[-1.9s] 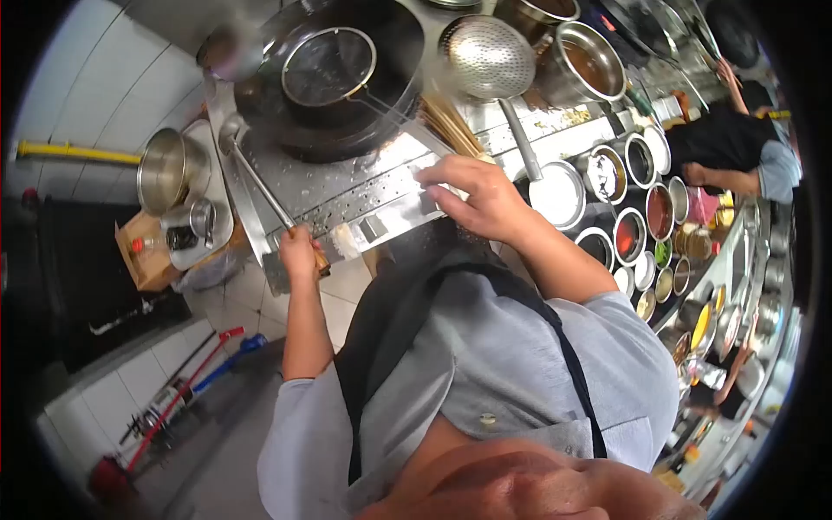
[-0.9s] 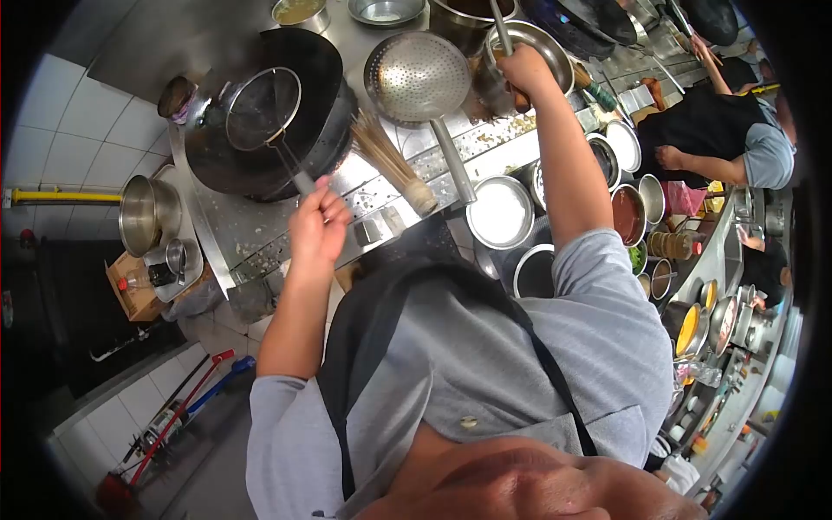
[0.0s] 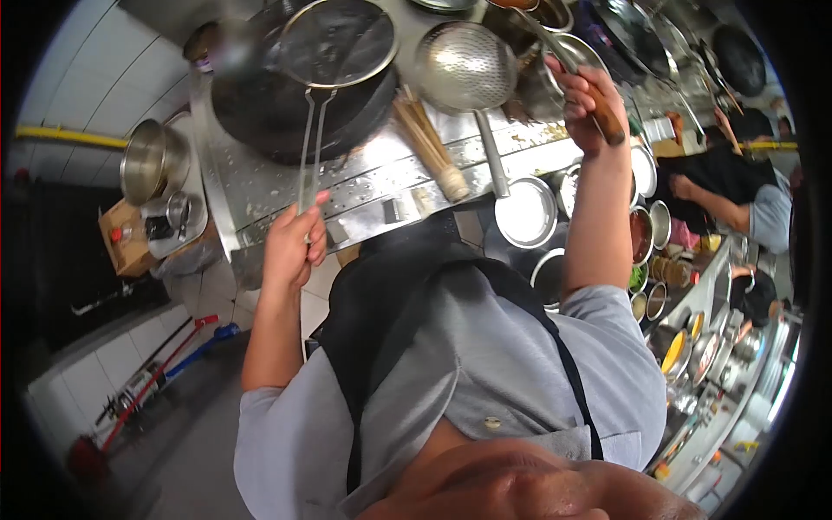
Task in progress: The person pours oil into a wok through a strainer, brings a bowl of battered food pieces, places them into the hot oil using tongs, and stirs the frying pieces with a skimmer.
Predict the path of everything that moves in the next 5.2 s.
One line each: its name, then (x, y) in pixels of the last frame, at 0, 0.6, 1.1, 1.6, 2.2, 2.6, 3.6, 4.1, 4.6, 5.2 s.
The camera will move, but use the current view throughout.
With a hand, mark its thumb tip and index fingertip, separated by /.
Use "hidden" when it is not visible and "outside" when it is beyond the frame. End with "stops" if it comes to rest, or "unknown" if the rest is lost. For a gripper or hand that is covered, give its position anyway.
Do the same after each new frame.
wire mesh strainer: (335, 48) (289, 65) (306, 46) (307, 59) (321, 64) (314, 67) (309, 51) (313, 60) (317, 69) (326, 57)
steel ladle with wooden handle: (553, 45) (397, 67) (451, 59) (557, 34) (568, 29) (495, 39) (467, 63) (553, 32) (568, 34) (496, 37)
left hand: (311, 207)/(324, 196) (288, 213)/(298, 197) (288, 204)/(298, 190) (294, 216)/(300, 200) (301, 217)/(307, 202) (301, 215)/(308, 199) (300, 209)/(308, 192) unknown
right hand: (583, 69)/(552, 61) (432, 120)/(416, 109) (459, 131)/(458, 120) (550, 58)/(552, 67) (592, 47)/(574, 48) (540, 65)/(505, 63) (473, 125)/(469, 100) (554, 55)/(553, 61) (590, 41)/(567, 41) (545, 71)/(510, 66)

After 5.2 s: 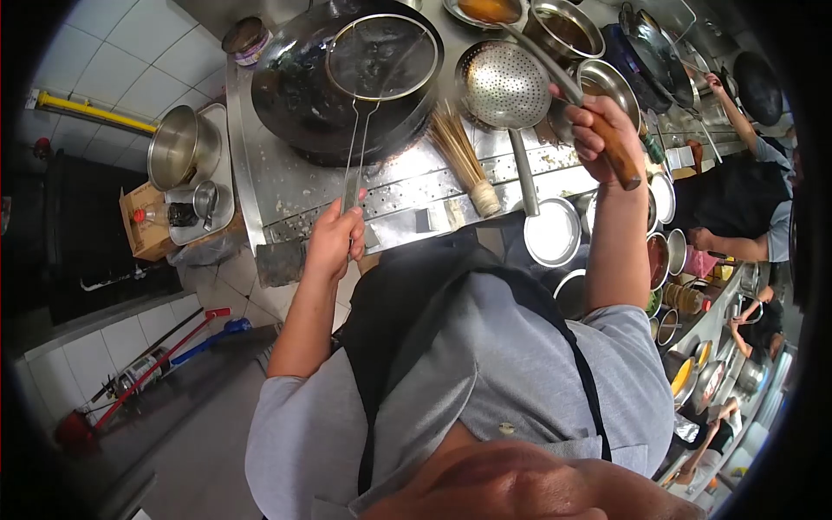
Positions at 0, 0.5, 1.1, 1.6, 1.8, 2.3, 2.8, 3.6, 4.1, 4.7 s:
wire mesh strainer: (380, 62) (352, 67) (349, 48) (347, 76) (344, 80) (349, 81) (361, 66) (335, 81) (339, 81) (358, 70)
steel ladle with wooden handle: (546, 62) (434, 74) (606, 60) (597, 57) (599, 56) (606, 55) (536, 53) (410, 102) (603, 92) (607, 121)
left hand: (358, 209)/(365, 195) (335, 215)/(343, 198) (337, 201)/(348, 187) (339, 222)/(348, 210) (339, 224)/(346, 211) (338, 221)/(346, 209) (342, 206)/(350, 193) (320, 223)/(327, 210) (325, 234)/(332, 218) (342, 212)/(349, 200)
right hand: (589, 98)/(557, 90) (476, 163)/(468, 133) (592, 107)/(597, 101) (598, 67)/(600, 73) (612, 59)/(604, 64) (622, 61)/(604, 62) (574, 76)/(546, 76) (460, 181)/(460, 148) (581, 128)/(603, 118) (543, 189)/(546, 197)

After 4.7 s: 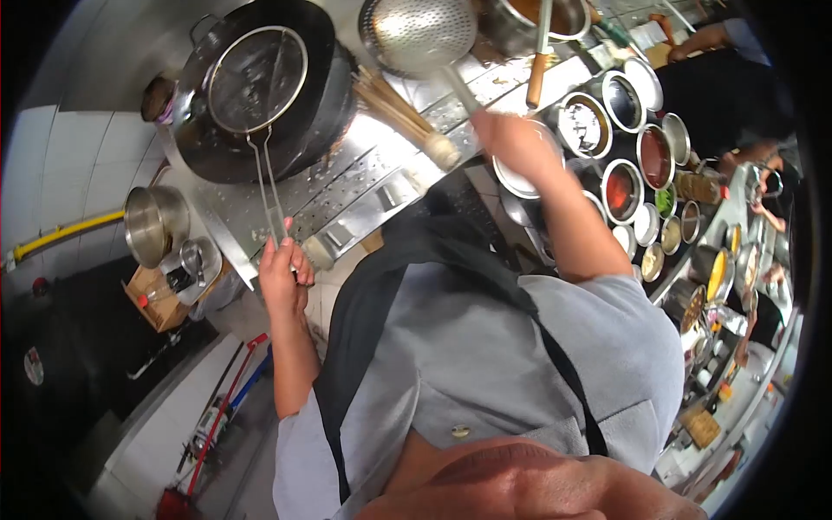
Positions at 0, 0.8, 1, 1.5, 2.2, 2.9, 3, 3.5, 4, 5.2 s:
wire mesh strainer: (257, 84) (236, 112) (237, 107) (226, 111) (222, 99) (245, 96) (249, 96) (256, 88) stops
steel ladle with wooden handle: (543, 29) (543, 29) (543, 29) (543, 29) (543, 29) (558, 11) (536, 12) (296, 127) (237, 267) (251, 228)
dark grey cloth: (265, 292) (265, 292) (265, 292) (265, 292) (265, 292) (265, 292) (265, 292) (265, 292) (277, 286) outside
left hand: (286, 239)/(290, 221) (280, 269)/(280, 251) (280, 265)/(281, 247) (275, 269)/(276, 250) (270, 259)/(271, 239) (277, 248)/(278, 232) (280, 243)/(281, 227) (246, 254)/(254, 238) (270, 302)/(264, 308) (290, 290)/(290, 300)
right hand: (485, 128)/(494, 135) (461, 153)/(457, 149) (451, 165)/(455, 161) (453, 151)/(448, 147) (441, 217)/(445, 216) (540, 58)/(541, 57) (530, 74)/(529, 66) (384, 186)/(363, 159) (277, 287)/(257, 264) outside

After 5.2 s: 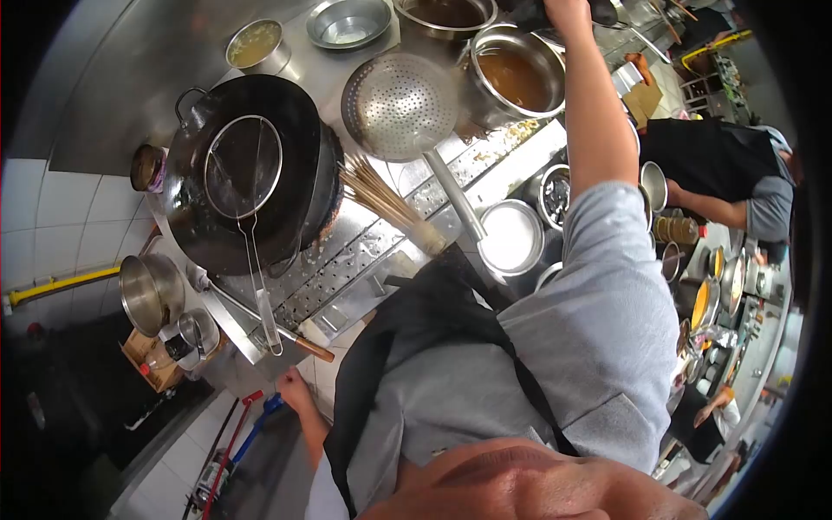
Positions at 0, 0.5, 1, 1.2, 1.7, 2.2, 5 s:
steel pot of dark oil: (443, 19) (443, 21) (439, 16) (429, 14) outside (315, 37) hidden
dark grey cloth: (530, 13) (510, 8) outside outside outside outside hidden
left hand: (290, 367)/(290, 375) (322, 410)/(325, 419) (329, 417)/(328, 424) (319, 412)/(318, 417) (242, 339)/(261, 330) (278, 338)/(288, 330) unknown
right hand: outside outside (478, 5)/(485, 8) outside/(476, 0) outside outside unknown

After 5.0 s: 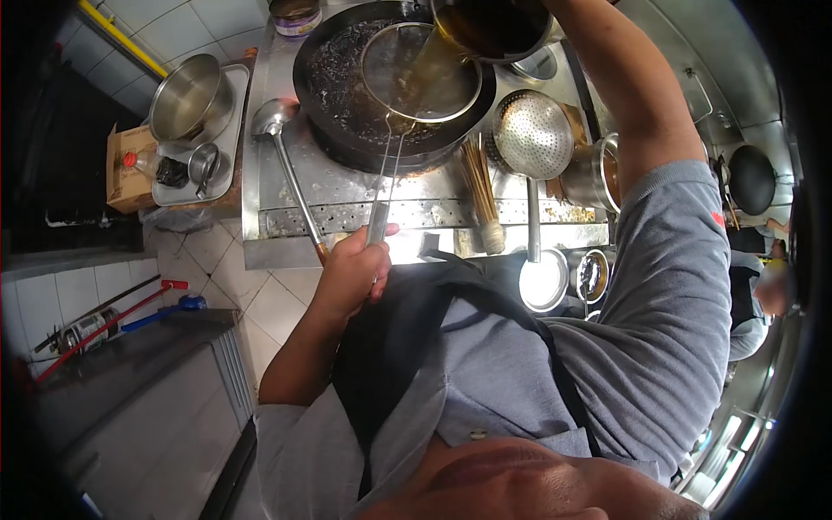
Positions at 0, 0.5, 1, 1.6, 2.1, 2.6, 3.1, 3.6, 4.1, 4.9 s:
wire mesh strainer: hidden hidden (441, 57) (563, 61) (607, 104) (614, 110) stops
steel pot of dark oil: hidden hidden (584, 78) (596, 108) (599, 114) stops
dark grey cloth: hidden hidden hidden hidden (679, 166) (429, 266) (282, 265) (309, 288) (407, 399) hidden

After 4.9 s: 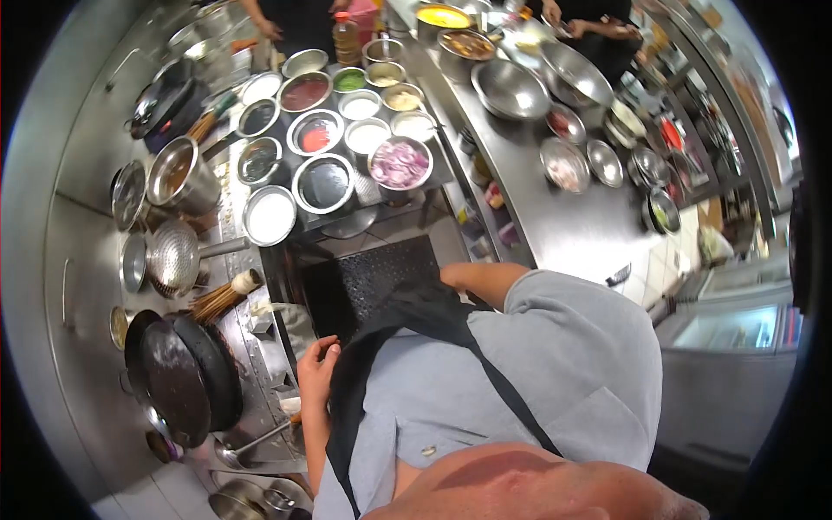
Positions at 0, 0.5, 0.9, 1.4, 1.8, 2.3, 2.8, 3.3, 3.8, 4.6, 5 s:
steel bowl of pale battered pieces: (564, 165) (564, 165) (564, 165) (564, 165) (563, 172) (567, 190) (567, 190) (565, 203) (580, 197) (302, 265) (283, 379)
steel bowl of red meat: (564, 123) (564, 123) (564, 123) (564, 123) (564, 123) (564, 123) (593, 138) (571, 178) (574, 173) (271, 271) (264, 397)
left hand: (336, 347)/(334, 339) (359, 350)/(362, 342) (343, 357)/(349, 349) (349, 324)/(352, 316) (402, 250)/(402, 246) (426, 227)/(425, 225) (432, 220)/(433, 217) (440, 218)/(440, 215) (393, 237)/(392, 233) (342, 394)/(338, 388) (327, 455)/(324, 457)
right hand: (453, 293)/(448, 288) (467, 319)/(470, 316) (459, 299)/(459, 299) (521, 202)/(513, 212) (577, 193)/(574, 193) (587, 150)/(590, 156) (605, 156)/(603, 159) (595, 202)/(589, 210) (594, 196)/(586, 192) (306, 251)/(304, 256) (275, 369)/(279, 369)

